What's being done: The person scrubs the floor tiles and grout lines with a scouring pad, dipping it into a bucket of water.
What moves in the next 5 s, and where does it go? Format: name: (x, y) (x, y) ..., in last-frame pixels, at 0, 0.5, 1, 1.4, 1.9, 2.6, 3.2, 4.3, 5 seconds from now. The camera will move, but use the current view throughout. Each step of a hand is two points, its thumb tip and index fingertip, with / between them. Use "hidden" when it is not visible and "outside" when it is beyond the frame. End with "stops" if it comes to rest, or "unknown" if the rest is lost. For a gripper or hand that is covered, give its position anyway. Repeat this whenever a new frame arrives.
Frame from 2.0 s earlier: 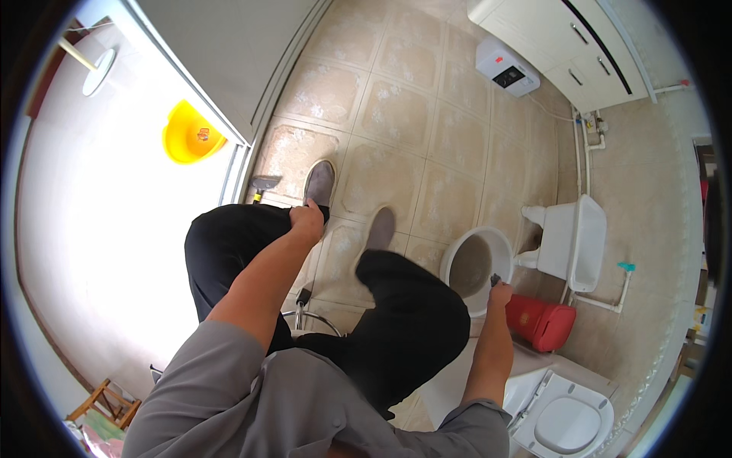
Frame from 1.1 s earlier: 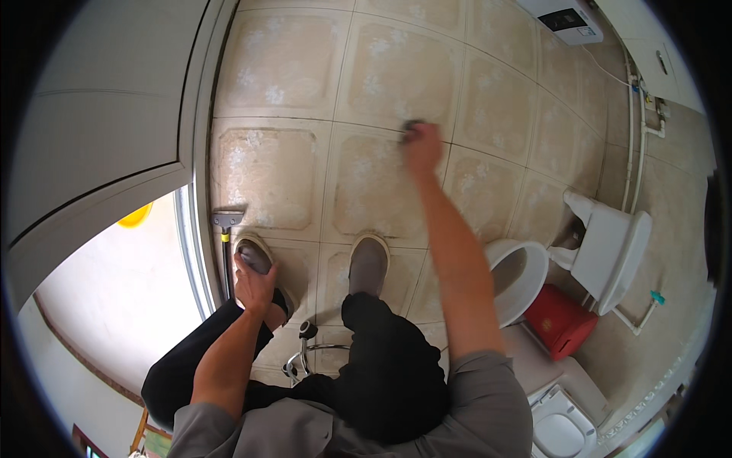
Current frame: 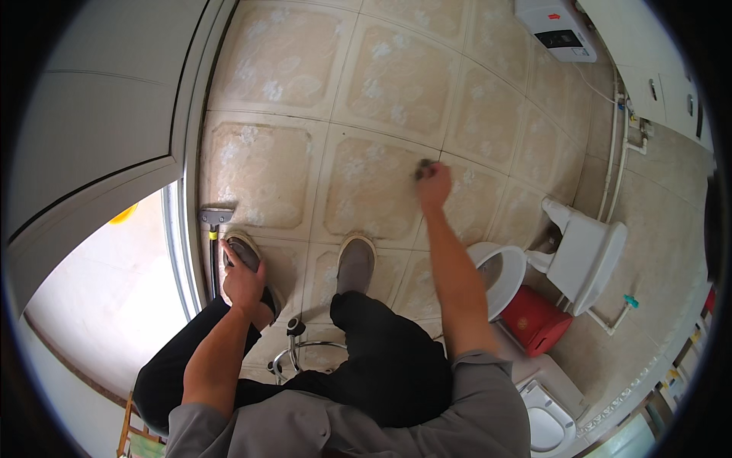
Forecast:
dark steel scouring pad: (424, 171) (396, 159) (413, 149) (353, 134) (364, 135) (331, 195) (343, 154) (444, 156) (432, 158)
right hand: (424, 170)/(429, 168) (397, 158)/(402, 152) (414, 150)/(421, 146) (356, 137)/(358, 131) (366, 137)/(372, 132) (337, 192)/(336, 189) (347, 154)/(349, 150) (444, 154)/(450, 156) (431, 162)/(438, 165)

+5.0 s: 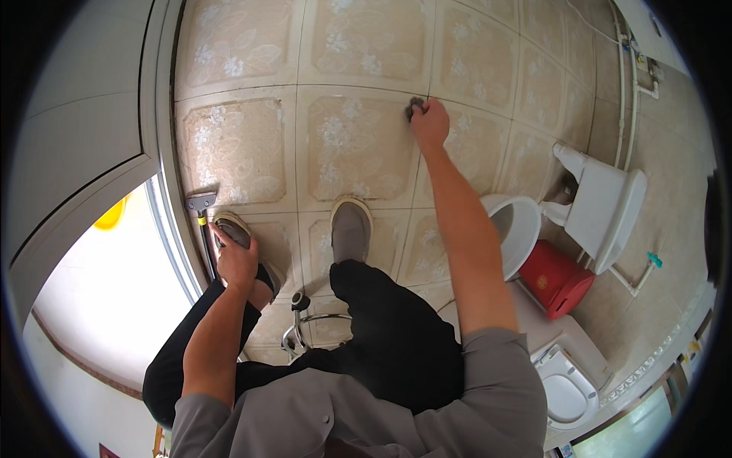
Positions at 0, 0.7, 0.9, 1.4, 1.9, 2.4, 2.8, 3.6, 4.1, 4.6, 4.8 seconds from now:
dark steel scouring pad: (415, 109) (418, 118) (400, 182) (398, 200) (409, 199) (390, 194) (392, 195) hidden hidden hidden hidden
floor scraper with black and yellow handle: (207, 246) (207, 246) (207, 246) (207, 246) (207, 246) (207, 246) (206, 249) (176, 339) (243, 368) (271, 354) (267, 366)
left hand: (252, 240)/(208, 224) (251, 242)/(206, 227) (247, 241)/(202, 228) (249, 241)/(204, 227) (245, 241)/(202, 229) (234, 238)/(204, 222) (209, 235)/(199, 234) (156, 300)/(150, 302) (239, 342)/(234, 342) (274, 341)/(271, 339) (265, 350)/(263, 351)
right hand: (415, 113)/(423, 116) (416, 118)/(426, 119) (399, 181)/(408, 182) (399, 195)/(408, 194) (411, 193)/(418, 194) (392, 193)/(400, 189) (391, 191)/(401, 191) (435, 225)/(444, 226) (437, 250)/(446, 250) (443, 260)/(453, 259) (412, 249)/(421, 248)

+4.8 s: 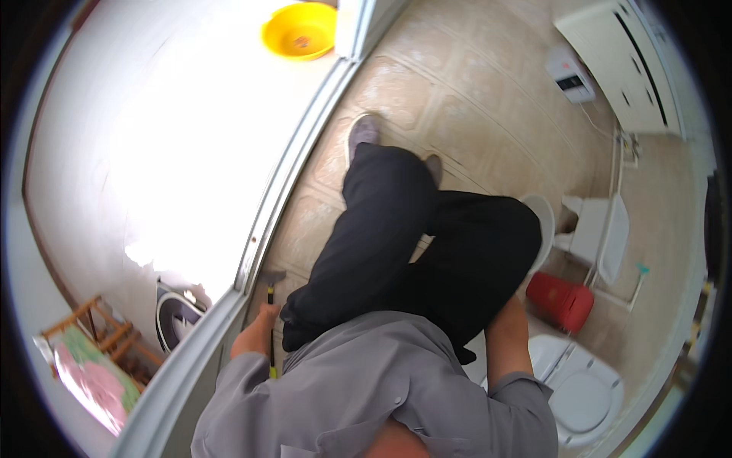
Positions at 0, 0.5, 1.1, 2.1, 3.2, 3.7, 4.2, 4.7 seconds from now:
dark steel scouring pad: hidden (493, 232) (527, 242) (530, 266) (450, 96) (445, 95) (369, 94) (371, 87)
left hand: (277, 306)/(272, 309) (260, 208)/(257, 204) (306, 133)/(291, 105) (313, 94)/(295, 99) (335, 88)/(318, 84) stops
right hand: (480, 235)/(486, 238) (493, 228)/(496, 230) (527, 239)/(534, 241) (529, 264)/(531, 268) (451, 96)/(453, 94) (444, 96)/(448, 93) (371, 96)/(373, 93) (375, 86)/(375, 83)

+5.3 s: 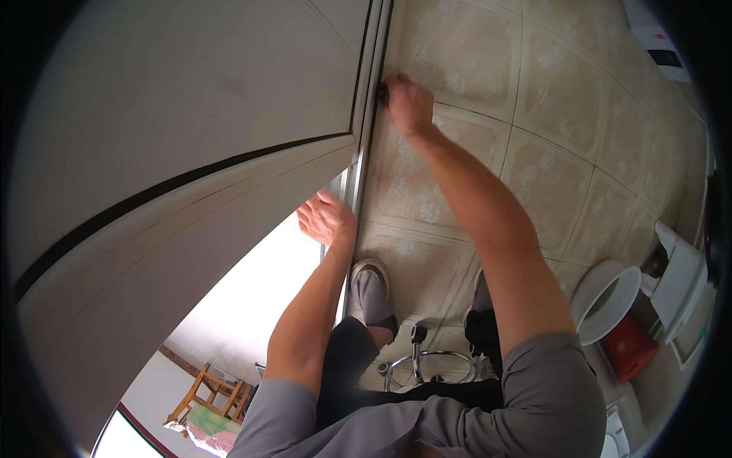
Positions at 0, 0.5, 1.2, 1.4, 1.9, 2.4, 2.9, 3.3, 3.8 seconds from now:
dark steel scouring pad: (385, 93) (388, 64) (376, 145) (380, 134) (374, 178) (368, 220) (367, 225) (370, 211) (419, 135)
right hand: (389, 113)/(390, 110) (392, 69)/(390, 65) (382, 143)/(380, 139) (380, 141)/(381, 136) (370, 176)/(370, 173) (371, 207)/(371, 203) (370, 212)/(370, 209) (376, 198)/(377, 193) (422, 131)/(426, 125)

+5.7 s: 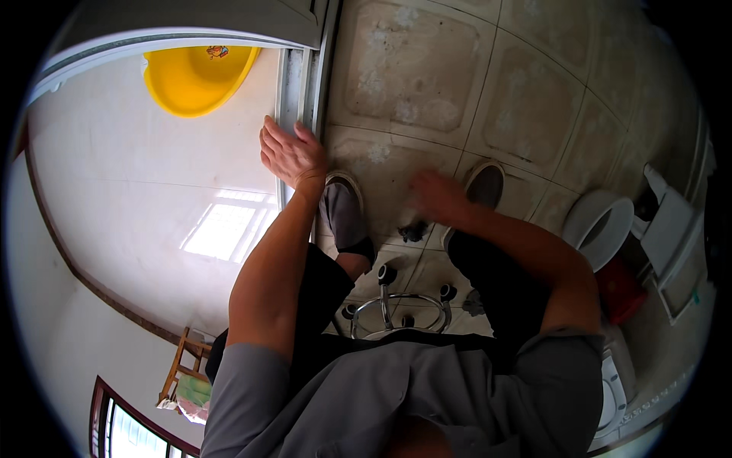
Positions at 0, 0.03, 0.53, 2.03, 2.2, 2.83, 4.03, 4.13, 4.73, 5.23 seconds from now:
dark steel scouring pad: (413, 230) (413, 230) (419, 88) (353, 3) (354, 4) (356, 15) (470, 32) (470, 61) (481, 25) (480, 42)
right hand: (417, 206)/(410, 191) (416, 217)/(409, 203) (429, 98)/(426, 84) (361, 12)/(362, 1) (361, 14)/(363, 9) (362, 24)/(362, 22) (473, 43)/(468, 34) (475, 63)/(472, 56) (482, 33)/(485, 33) (482, 41)/(487, 40)

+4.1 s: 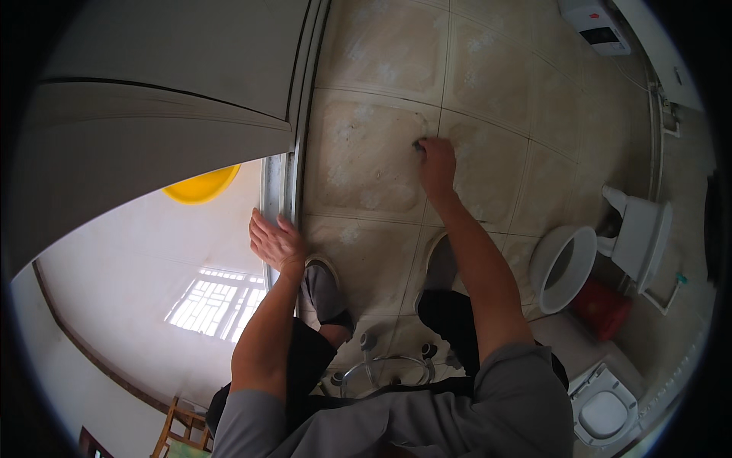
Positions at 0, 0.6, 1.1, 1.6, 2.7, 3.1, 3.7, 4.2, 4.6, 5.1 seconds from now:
dark steel scouring pad: (420, 145) (428, 109) (428, 126) (433, 126) (418, 173) (412, 198) (425, 169) (408, 201) (401, 207) (416, 198)
right hand: (425, 146)/(422, 140) (430, 115)/(433, 115) (430, 123)/(434, 122) (433, 120)/(435, 115) (420, 173)/(422, 173) (418, 195)/(418, 191) (428, 176)/(430, 174) (407, 203)/(406, 201) (407, 210)/(407, 207) (419, 202)/(419, 198)

